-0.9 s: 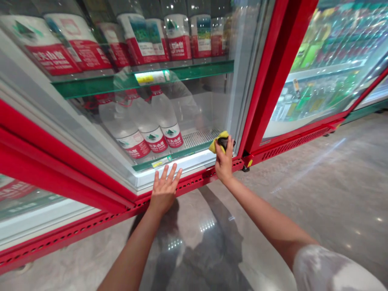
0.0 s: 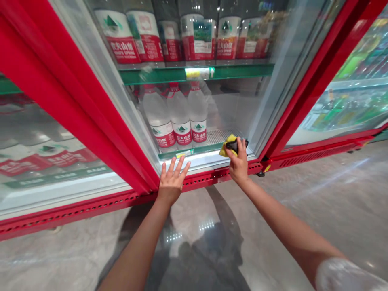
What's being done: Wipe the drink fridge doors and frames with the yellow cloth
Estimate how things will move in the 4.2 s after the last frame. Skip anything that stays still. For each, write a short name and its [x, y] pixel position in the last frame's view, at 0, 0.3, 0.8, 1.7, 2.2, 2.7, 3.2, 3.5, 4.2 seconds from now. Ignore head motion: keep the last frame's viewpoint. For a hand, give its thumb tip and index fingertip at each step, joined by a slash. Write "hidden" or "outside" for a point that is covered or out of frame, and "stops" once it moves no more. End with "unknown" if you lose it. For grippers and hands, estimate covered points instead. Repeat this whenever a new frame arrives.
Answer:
yellow and black cloth: [232, 146] [216, 157] [209, 161] [184, 157] [173, 166] [174, 172] [175, 170] [182, 152] [197, 145]
left hand: [180, 178]/[190, 163] [183, 178]/[190, 163] [178, 181]/[182, 166] [160, 189]/[164, 172] [151, 197]/[153, 176] [147, 199]/[149, 178] [149, 193]/[148, 172] [154, 186]/[151, 166] [177, 171]/[176, 151]
right hand: [230, 160]/[220, 151] [215, 166]/[206, 167] [208, 169]/[197, 168] [181, 171]/[172, 170] [167, 179]/[161, 177] [166, 182]/[161, 182] [169, 181]/[164, 179] [177, 168]/[167, 166] [198, 158]/[188, 157]

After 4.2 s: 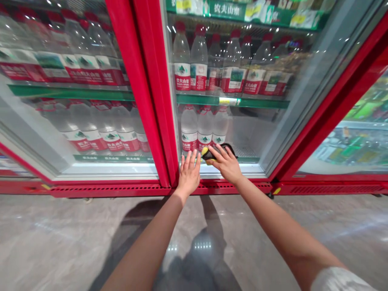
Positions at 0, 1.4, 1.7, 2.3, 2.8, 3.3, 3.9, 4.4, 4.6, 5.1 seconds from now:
yellow and black cloth: [216, 153] [254, 151] [269, 159] [279, 160] [290, 146] [290, 143] [281, 132] [267, 133] [254, 149] [247, 150]
left hand: [197, 171]/[200, 153] [222, 167]/[232, 153] [223, 168]/[234, 155] [228, 171]/[239, 159] [228, 171]/[239, 160] [227, 171]/[237, 161] [223, 168]/[235, 156] [218, 166]/[230, 150] [215, 164]/[226, 150] [207, 164]/[217, 151]
right hand: [216, 164]/[208, 161] [256, 162]/[245, 154] [266, 167]/[268, 153] [277, 161]/[288, 150] [285, 144]/[296, 142] [280, 145]/[302, 136] [268, 144]/[279, 127] [255, 144]/[262, 127] [249, 155]/[241, 148] [239, 156]/[232, 150]

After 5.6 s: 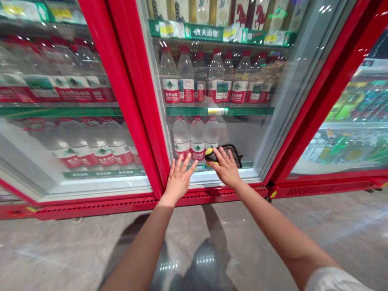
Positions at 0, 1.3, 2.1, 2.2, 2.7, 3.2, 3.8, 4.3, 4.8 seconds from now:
yellow and black cloth: [222, 156] [208, 156] [190, 167] [192, 171] [168, 163] [174, 177] [149, 117] [161, 158] [180, 162]
left hand: [186, 176]/[197, 161] [170, 185]/[179, 169] [155, 192]/[162, 172] [154, 191]/[161, 172] [148, 189]/[154, 169] [145, 186]/[152, 165] [146, 161]/[143, 138] [146, 169]/[142, 149] [157, 171]/[158, 151]
right hand: [216, 166]/[208, 160] [197, 164]/[189, 161] [180, 177]/[171, 175] [183, 181]/[175, 181] [170, 172]/[160, 170] [169, 186]/[160, 185] [152, 123]/[140, 119] [161, 165]/[153, 166] [173, 165]/[166, 164]

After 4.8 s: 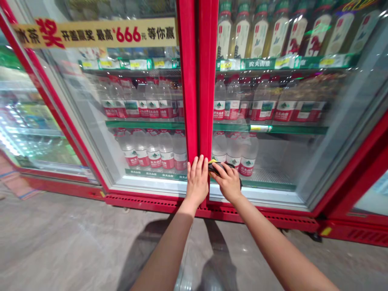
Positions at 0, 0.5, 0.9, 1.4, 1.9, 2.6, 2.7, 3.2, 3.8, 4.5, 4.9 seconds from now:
yellow and black cloth: [222, 170] [222, 175] [237, 168] [246, 167] [264, 163] [289, 149] [303, 153] [316, 163] [333, 154] [344, 161] [348, 144]
left hand: [202, 175]/[206, 157] [204, 173]/[206, 155] [210, 173]/[212, 156] [222, 174]/[228, 157] [235, 175]/[239, 158] [251, 178]/[262, 162] [254, 178]/[265, 163] [268, 173]/[286, 160] [285, 176]/[304, 163] [303, 168]/[330, 154] [303, 155]/[335, 139]
right hand: [215, 172]/[209, 170] [216, 176]/[210, 174] [229, 172]/[223, 168] [242, 170]/[234, 166] [264, 171]/[255, 164] [289, 163]/[281, 150] [299, 164]/[296, 150] [310, 174]/[311, 158] [334, 166]/[331, 149] [342, 171]/[341, 156] [347, 159]/[343, 142]

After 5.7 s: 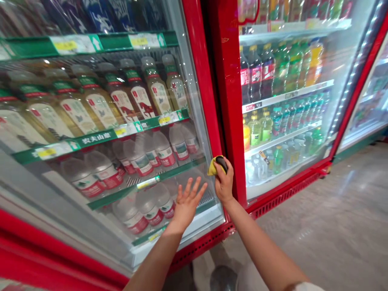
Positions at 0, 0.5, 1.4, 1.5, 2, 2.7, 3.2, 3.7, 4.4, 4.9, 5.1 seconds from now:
yellow and black cloth: [218, 166] [214, 162] [201, 173] [191, 177] [183, 180] [166, 210] [150, 218] [130, 231] [108, 229] [103, 229] [118, 245]
left hand: [195, 198]/[206, 185] [179, 208]/[192, 192] [161, 219]/[170, 201] [160, 220]/[168, 201] [144, 233]/[154, 213] [117, 252]/[126, 230] [103, 265]/[112, 239] [90, 277]/[99, 249] outside/[68, 266] outside/[73, 267] outside/[74, 268]
right hand: [220, 178]/[214, 166] [214, 177]/[209, 163] [201, 186]/[192, 173] [190, 189]/[181, 177] [180, 193]/[174, 180] [168, 219]/[150, 214] [149, 228]/[132, 225] [125, 242]/[106, 245] [100, 246]/[79, 248] [95, 245]/[72, 248] [106, 260]/[87, 265]

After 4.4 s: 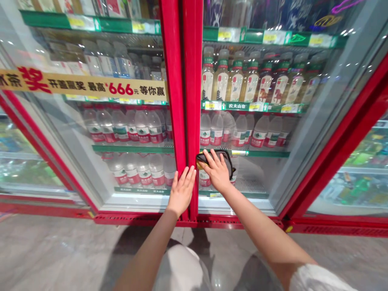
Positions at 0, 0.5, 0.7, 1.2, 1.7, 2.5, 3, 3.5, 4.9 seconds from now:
yellow and black cloth: [215, 162] [213, 161] [215, 176] [199, 164] [200, 162] [207, 154] [213, 161] [220, 159] [260, 153]
left hand: [189, 188]/[196, 171] [188, 192]/[193, 174] [189, 192]/[194, 175] [187, 192]/[185, 173] [187, 182]/[187, 164] [183, 175]/[189, 155] [189, 173]/[193, 154] [189, 174]/[193, 154] [220, 166]/[230, 149]
right hand: [206, 171]/[198, 164] [205, 168]/[197, 162] [205, 181]/[197, 178] [198, 173]/[189, 170] [196, 169]/[188, 167] [201, 160]/[190, 158] [204, 170]/[195, 165] [212, 169]/[205, 163] [253, 159]/[247, 149]

